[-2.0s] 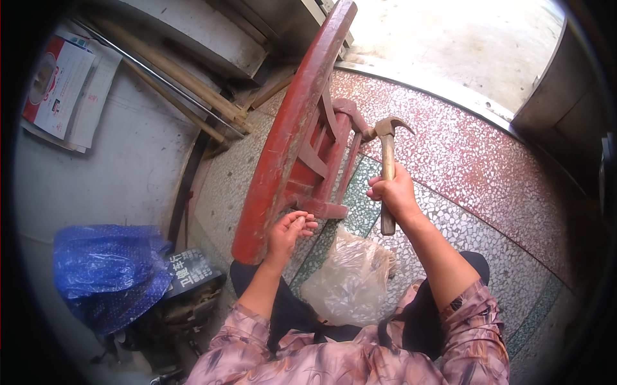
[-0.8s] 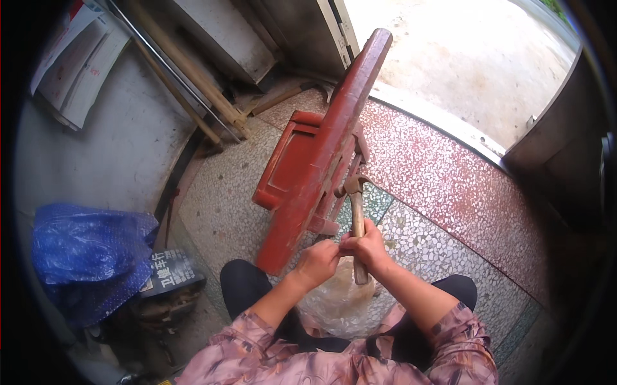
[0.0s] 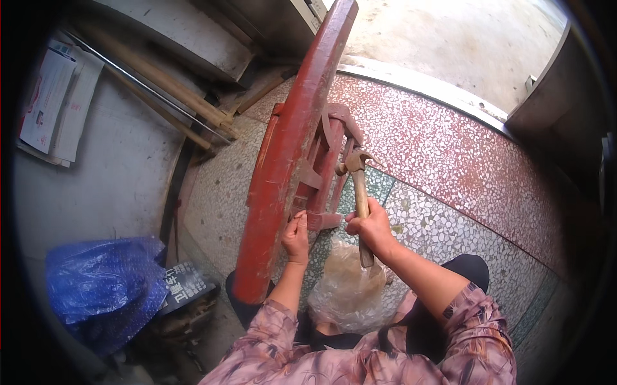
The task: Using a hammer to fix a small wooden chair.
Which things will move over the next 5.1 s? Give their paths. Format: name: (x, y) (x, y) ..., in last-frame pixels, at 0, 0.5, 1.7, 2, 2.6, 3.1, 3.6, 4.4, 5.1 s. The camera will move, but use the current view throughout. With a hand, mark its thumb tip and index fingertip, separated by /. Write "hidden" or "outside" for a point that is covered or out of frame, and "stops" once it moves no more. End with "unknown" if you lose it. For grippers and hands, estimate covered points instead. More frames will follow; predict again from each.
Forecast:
claw hammer with wooden handle: (361, 195) (358, 194) (361, 187) (363, 189) (373, 207) (343, 232) (340, 237) (348, 224) (343, 247)
left hand: (304, 217)/(304, 213) (304, 217)/(304, 213) (301, 219)/(301, 214) (303, 217)/(303, 215) (308, 215)/(307, 212) (312, 217)/(311, 211) (310, 218)/(307, 212) (316, 213)/(313, 207) (314, 219)/(312, 207)
right hand: (351, 225)/(356, 207) (350, 224)/(356, 208) (354, 214)/(360, 202) (359, 217)/(362, 202) (370, 235)/(375, 218) (352, 257)/(355, 239) (348, 254)/(350, 239) (352, 243)/(356, 227) (341, 261)/(347, 247)

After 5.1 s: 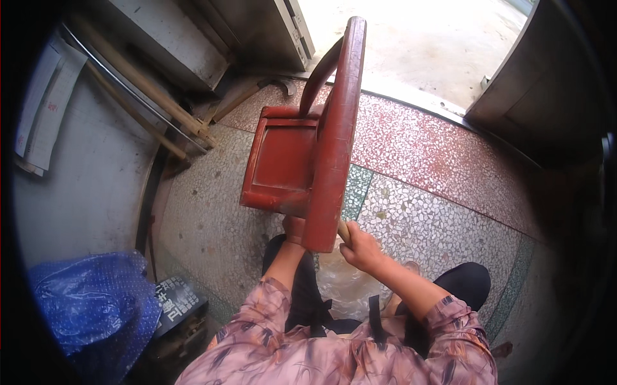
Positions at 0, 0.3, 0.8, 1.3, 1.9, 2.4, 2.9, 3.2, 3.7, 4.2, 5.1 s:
claw hammer with wooden handle: (343, 230) (360, 240) (341, 237) (363, 229) (382, 78) (371, 76) (379, 89) (387, 167) (368, 231) (349, 238) (346, 234)
left hand: (311, 209)/(308, 199) (317, 223)/(307, 203) (318, 199)/(318, 183) (320, 201)/(318, 184) (324, 201)/(312, 185) (326, 201)/(312, 186) (328, 200)/(314, 184) (323, 201)/(311, 186) (316, 212)/(310, 198) (320, 206)/(314, 193) (309, 210)/(308, 206)
right hand: (343, 244)/(347, 230) (351, 254)/(360, 241) (336, 255)/(345, 240) (358, 246)/(364, 231) (387, 89)/(389, 93) (377, 83)/(381, 80) (384, 102)/(386, 99) (377, 214)/(381, 211) (361, 249)/(367, 242) (346, 256)/(352, 245) (341, 254)/(348, 246)

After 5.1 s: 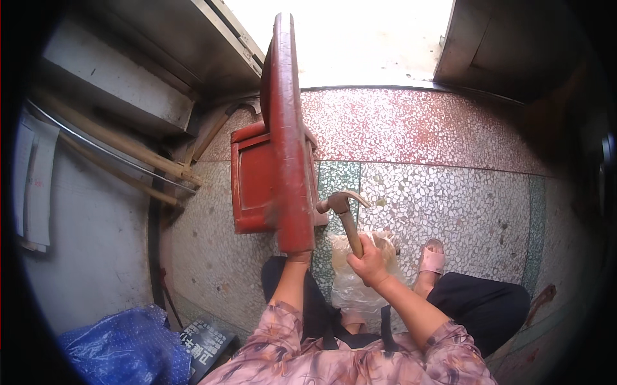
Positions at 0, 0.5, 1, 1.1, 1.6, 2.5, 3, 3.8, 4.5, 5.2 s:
left hand: (306, 218)/(303, 214) (299, 221)/(297, 217) (297, 219)/(296, 216) (297, 217)/(297, 214) (298, 215)/(297, 212) (304, 212)/(302, 206) (308, 209)/(301, 203) (290, 228)/(269, 220) (325, 209)/(305, 191) (320, 207)/(308, 191)
right hand: (351, 253)/(356, 243) (350, 256)/(352, 242) (351, 255)/(353, 245) (349, 256)/(352, 245) (350, 257)/(352, 245) (345, 251)/(348, 236) (347, 246)/(348, 230) (353, 244)/(357, 233) (349, 248)/(353, 233) (348, 247)/(348, 232)

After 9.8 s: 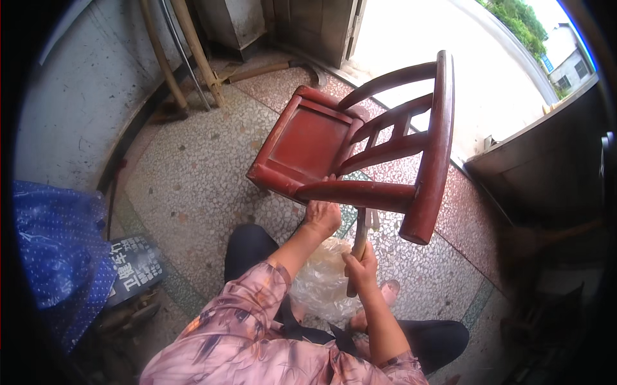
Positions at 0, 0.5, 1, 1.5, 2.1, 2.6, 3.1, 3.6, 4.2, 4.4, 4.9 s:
claw hammer with wooden handle: (361, 237) (349, 233) (358, 235) (360, 233) (362, 232) (369, 228) (364, 232) (362, 234) (359, 234) (345, 230) (343, 230)
right hand: (345, 254)/(355, 250) (337, 248)/(344, 244) (339, 248)/(346, 245) (342, 249)/(349, 243) (340, 249)/(346, 245) (344, 246)/(351, 241) (342, 248)/(350, 241) (341, 249)/(348, 243) (341, 252)/(348, 247) (337, 245)/(342, 240) (336, 246)/(342, 242)

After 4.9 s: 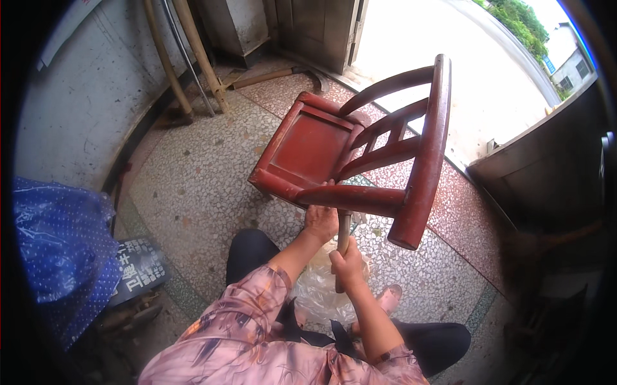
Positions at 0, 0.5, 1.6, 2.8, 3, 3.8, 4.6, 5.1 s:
claw hammer with wooden handle: (343, 235) (358, 239) (360, 227) (356, 223) (370, 229) (378, 242) (353, 229) (348, 230)
left hand: (335, 212)/(337, 186) (332, 215)/(341, 201) (319, 211)/(295, 181) (312, 190)/(290, 181) (310, 190)/(291, 182) (308, 191)/(293, 185) stops
right hand: (336, 251)/(342, 247) (344, 254)/(348, 248) (353, 235)/(356, 232) (351, 240)/(354, 238) (355, 248)/(361, 244) (358, 247)/(360, 250) (340, 249)/(346, 244) (338, 247)/(341, 246)

